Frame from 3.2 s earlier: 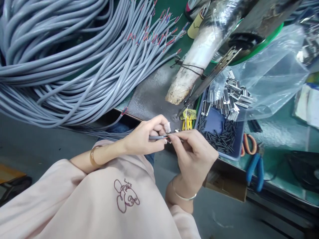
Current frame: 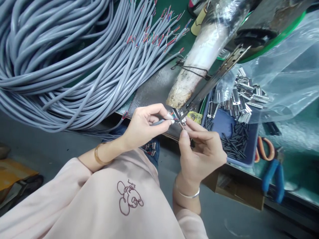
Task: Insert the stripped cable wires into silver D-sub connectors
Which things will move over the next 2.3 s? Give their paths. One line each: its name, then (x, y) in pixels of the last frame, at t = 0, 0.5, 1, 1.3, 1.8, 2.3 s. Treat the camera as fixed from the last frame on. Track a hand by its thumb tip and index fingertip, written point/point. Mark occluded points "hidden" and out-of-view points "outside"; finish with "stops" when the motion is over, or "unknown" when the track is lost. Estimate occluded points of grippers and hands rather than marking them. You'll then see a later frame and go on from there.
silver D-sub connector: (179, 118) (179, 116) (178, 116) (179, 116) (176, 120) (173, 118)
left hand: (173, 123)/(166, 124) (173, 124)/(166, 123) (171, 123)/(165, 125) (172, 123)/(166, 124) (167, 128)/(165, 130) (170, 129)/(162, 125)
right hand: (180, 131)/(182, 136) (179, 126)/(177, 126) (176, 126)/(179, 128) (178, 126)/(179, 129) (177, 129)/(179, 133) (202, 146)/(217, 142)

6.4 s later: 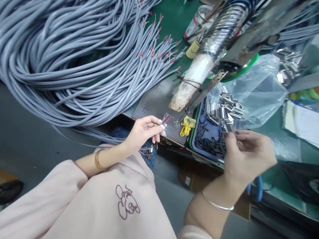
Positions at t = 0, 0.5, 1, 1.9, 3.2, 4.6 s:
grey cable with stripped wires: (160, 124) (165, 129) (165, 127) (165, 122) (163, 126) (163, 125)
silver D-sub connector: (228, 128) (230, 138) (183, 129) (182, 126) (178, 127) (177, 125)
left hand: (168, 129)/(161, 126) (176, 133)/(166, 129) (174, 132)/(166, 129) (175, 126)/(168, 124) (172, 130)/(167, 128) (173, 127)/(164, 125)
right hand: (224, 131)/(231, 137) (234, 136)/(242, 148) (184, 139)/(185, 140) (181, 134)/(181, 138) (177, 135)/(179, 141) (176, 132)/(178, 137)

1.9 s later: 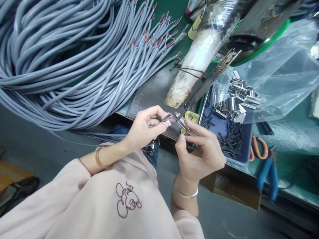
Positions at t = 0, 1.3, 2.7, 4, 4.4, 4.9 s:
grey cable with stripped wires: (160, 121) (159, 126) (159, 124) (158, 126) (158, 127) (160, 131)
silver D-sub connector: (181, 124) (177, 125) (175, 123) (177, 123) (177, 126) (175, 133)
left hand: (172, 125)/(164, 123) (169, 130)/(163, 127) (170, 126)/(159, 125) (170, 127)/(162, 125) (170, 129)/(161, 128) (171, 136)/(161, 131)

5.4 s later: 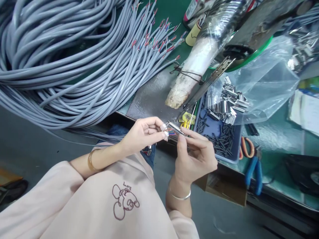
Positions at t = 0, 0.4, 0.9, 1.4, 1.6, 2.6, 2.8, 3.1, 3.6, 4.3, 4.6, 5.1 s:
grey cable with stripped wires: (162, 132) (161, 126) (160, 124) (161, 124) (162, 126) (165, 129) (162, 131) (161, 133) (150, 136) (159, 134) (160, 135) (157, 136)
silver D-sub connector: (176, 129) (174, 124) (177, 121) (176, 123) (176, 123) (177, 127) (175, 132) (177, 133) (164, 133) (174, 131) (173, 136) (171, 137)
left hand: (174, 138)/(162, 133) (170, 130)/(160, 127) (172, 126)/(162, 124) (172, 127)/(162, 125) (173, 128)/(164, 126) (172, 136)/(167, 127) (166, 137)/(165, 132) (166, 139)/(166, 134) (147, 139)/(148, 137) (165, 138)/(161, 135) (163, 142)/(163, 137) (164, 144)/(163, 136)
right hand: (177, 135)/(180, 138) (173, 133)/(175, 138) (175, 128)/(177, 133) (175, 131)/(177, 136) (175, 130)/(178, 135) (176, 132)/(179, 137) (179, 133)/(180, 136) (177, 137)/(177, 135) (204, 156)/(234, 157) (175, 138)/(177, 142) (182, 139)/(185, 144) (163, 145)/(163, 149)

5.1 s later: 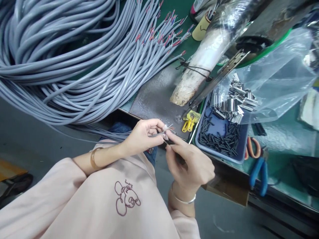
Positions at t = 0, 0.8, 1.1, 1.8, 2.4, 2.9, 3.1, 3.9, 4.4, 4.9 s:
grey cable with stripped wires: (160, 133) (161, 132) (161, 132) (161, 132) (161, 132) (149, 140) (150, 141) (166, 131) (166, 120) (164, 122)
silver D-sub connector: (175, 135) (171, 137) (170, 135) (168, 133) (171, 129) (164, 139) (165, 138) (176, 128) (179, 118) (181, 117)
left hand: (167, 142)/(166, 134) (165, 137)/(167, 137) (164, 138)/(166, 137) (164, 138)/(167, 135) (171, 137)/(165, 134) (152, 143)/(145, 144) (154, 143)/(148, 142) (178, 137)/(164, 131) (176, 124)/(166, 122) (176, 123)/(169, 122)
right hand: (166, 143)/(166, 147) (169, 140)/(170, 143) (169, 139)/(169, 143) (169, 139)/(169, 141) (175, 141)/(176, 144) unknown

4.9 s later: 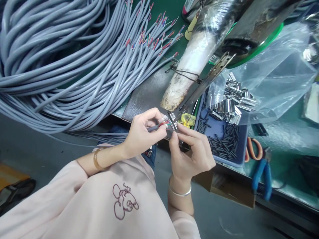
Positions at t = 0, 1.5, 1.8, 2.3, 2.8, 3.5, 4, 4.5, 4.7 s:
grey cable with stripped wires: (156, 127) (154, 131) (157, 135) (157, 139) (157, 142) (152, 141) (140, 138) (151, 134) (156, 128)
silver D-sub connector: (173, 121) (171, 125) (170, 134) (165, 137) (165, 154) (167, 142) (154, 137) (162, 130) (168, 125)
left hand: (167, 128)/(160, 128) (166, 134)/(161, 130) (165, 143)/(161, 136) (163, 146)/(159, 144) (161, 149)/(159, 148) (159, 146)/(152, 142) (143, 141)/(137, 138) (163, 138)/(151, 136) (169, 132)/(157, 131)
right hand: (172, 131)/(173, 135) (170, 134)/(172, 140) (192, 142)/(191, 143) (167, 140)/(166, 141) (166, 142)/(164, 143) (215, 167)/(220, 157) (155, 151)/(154, 156) (166, 139)/(166, 143) (169, 137)/(169, 142)

